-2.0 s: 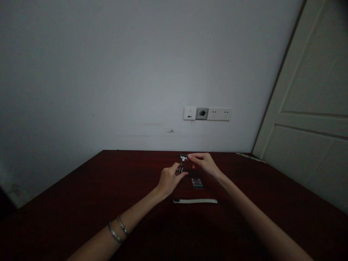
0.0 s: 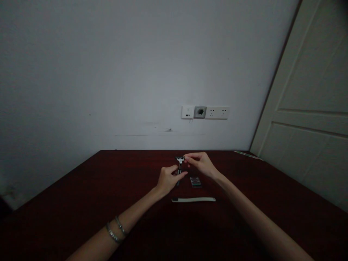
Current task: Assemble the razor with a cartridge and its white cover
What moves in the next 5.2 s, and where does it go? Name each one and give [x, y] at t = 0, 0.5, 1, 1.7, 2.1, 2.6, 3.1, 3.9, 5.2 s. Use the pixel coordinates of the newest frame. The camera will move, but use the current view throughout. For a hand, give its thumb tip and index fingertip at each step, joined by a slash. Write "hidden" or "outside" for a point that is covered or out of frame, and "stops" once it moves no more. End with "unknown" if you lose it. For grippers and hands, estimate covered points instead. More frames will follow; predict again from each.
black and silver razor: [180, 166] [180, 167] [180, 167] [181, 167] [181, 168] [175, 164] [172, 166] [176, 181] [180, 185]
loose razor cartridge with green strip: [178, 183] [178, 183] [178, 183] [178, 183] [178, 183] [178, 183] [178, 183] [178, 183] [170, 181]
left hand: [186, 173]/[177, 178] [185, 172]/[178, 178] [185, 171]/[179, 178] [185, 171]/[180, 177] [185, 170]/[179, 176] [180, 161]/[178, 154] [177, 161]/[179, 162] [167, 177]/[170, 178] [172, 186]/[169, 179]
right hand: [185, 158]/[182, 160] [185, 159]/[183, 164] [186, 160]/[182, 162] [186, 160]/[182, 161] [186, 158]/[183, 159] [189, 155]/[187, 153] [174, 175]/[177, 178] [179, 188]/[182, 189] [194, 173]/[201, 180]

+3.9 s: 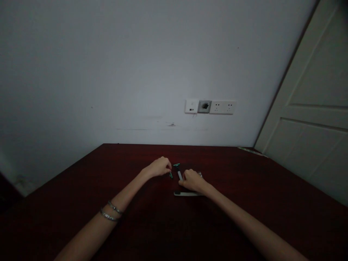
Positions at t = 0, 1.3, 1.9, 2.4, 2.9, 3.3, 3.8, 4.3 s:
loose razor cartridge with green strip: [171, 175] [172, 174] [186, 164] [190, 165] [194, 158] [193, 159] [190, 163] [190, 173]
left hand: [169, 171]/[172, 172] [174, 180]/[172, 173] [188, 169]/[186, 161] [191, 170]/[190, 162] [190, 166]/[189, 158] [193, 165]/[194, 163] [186, 166]/[188, 168] [187, 174]/[187, 178]
right hand: [181, 182]/[184, 183] [197, 168]/[203, 175] [194, 163]/[192, 164] [192, 164]/[191, 166] [195, 157]/[194, 159] [194, 157]/[192, 159] [197, 156]/[195, 155] [191, 172]/[191, 173]

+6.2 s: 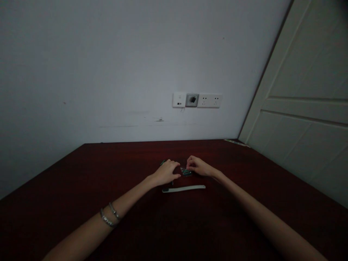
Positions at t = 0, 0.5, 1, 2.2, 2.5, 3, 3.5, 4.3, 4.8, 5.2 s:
black and silver razor: [165, 164] [165, 164] [165, 164] [184, 162] [212, 163] [216, 166] [217, 167] stops
white toothbrush with dark bristles: [184, 188] [184, 188] [184, 188] [184, 188] [184, 188] [184, 188] [184, 188] [184, 188] [189, 187] [192, 184]
clear cartridge tray: [186, 172] [186, 172] [186, 172] [186, 172] [186, 172] [186, 170] [199, 177] hidden hidden hidden
left hand: [180, 176]/[181, 166] [184, 177]/[184, 167] [183, 175]/[183, 165] [168, 167]/[169, 163] [184, 176]/[184, 164] [184, 176]/[184, 163] [199, 185]/[198, 168] [190, 190]/[189, 186] [188, 187]/[189, 188] [192, 185]/[190, 185]
right hand: [187, 169]/[188, 170] [187, 170]/[188, 171] [187, 168]/[186, 166] [185, 167]/[189, 168] [214, 167]/[218, 170] [217, 169]/[222, 173] [206, 186]/[197, 167] unknown

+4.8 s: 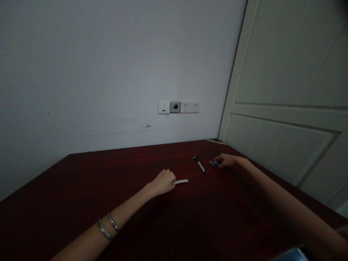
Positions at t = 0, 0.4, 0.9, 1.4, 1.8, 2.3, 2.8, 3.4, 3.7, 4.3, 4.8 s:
white toothbrush with dark bristles: [174, 183] [176, 179] [173, 178] [193, 169] [213, 170] [210, 171] [208, 177] stops
left hand: [174, 184]/[175, 185] [176, 181]/[175, 181] [179, 181]/[178, 181] [174, 173]/[175, 168] [157, 168]/[157, 165] [151, 169]/[150, 168] [142, 174]/[141, 168] [139, 174]/[140, 169] stops

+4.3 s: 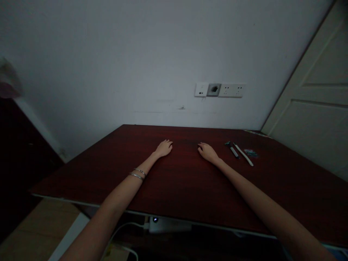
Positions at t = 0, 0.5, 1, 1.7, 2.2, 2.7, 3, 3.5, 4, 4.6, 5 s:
black and silver razor: [233, 150] [233, 150] [233, 148] [223, 144] [205, 142] [183, 147] stops
white toothbrush with dark bristles: [244, 154] [244, 154] [244, 154] [244, 154] [244, 154] [244, 154] [244, 154] [245, 154] [200, 152] [192, 153] [192, 153]
left hand: [172, 146]/[172, 143] [172, 146]/[172, 143] [183, 142]/[184, 142] [207, 143]/[206, 146] [208, 142]/[205, 148] [184, 145]/[181, 149] [181, 147]/[179, 149] [183, 148]/[180, 149] [183, 148]/[180, 148] [184, 146]/[179, 148] [173, 140]/[171, 144]
right hand: [199, 148]/[198, 145] [206, 145]/[204, 142] [233, 153]/[238, 152] [225, 149]/[228, 151] [208, 149]/[210, 149] [238, 148]/[240, 151] [242, 152]/[246, 155] [239, 154]/[243, 157] [198, 153]/[201, 154] [192, 149]/[197, 152] [240, 150]/[242, 144]

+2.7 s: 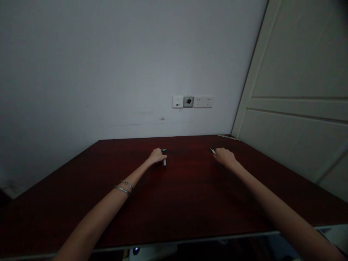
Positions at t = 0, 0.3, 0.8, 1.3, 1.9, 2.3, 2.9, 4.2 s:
white toothbrush with dark bristles: [215, 154] [215, 154] [218, 159] [180, 162] [174, 164] stops
clear cartridge tray: [224, 156] [224, 156] [224, 156] [224, 156] [224, 156] [224, 155] [225, 155] [180, 158]
left hand: [166, 156]/[163, 160] [164, 159]/[161, 161] [165, 160]/[162, 160] [165, 159]/[162, 160] [166, 157]/[162, 160] [155, 153]/[153, 156] [153, 153]/[152, 157] [151, 153]/[150, 157]
right hand: [214, 154]/[216, 155] [218, 157]/[222, 158] [216, 159]/[219, 161] [179, 163]/[183, 164] [173, 160]/[179, 162] [216, 155]/[217, 149] [222, 158]/[223, 151] [184, 158]/[185, 151]

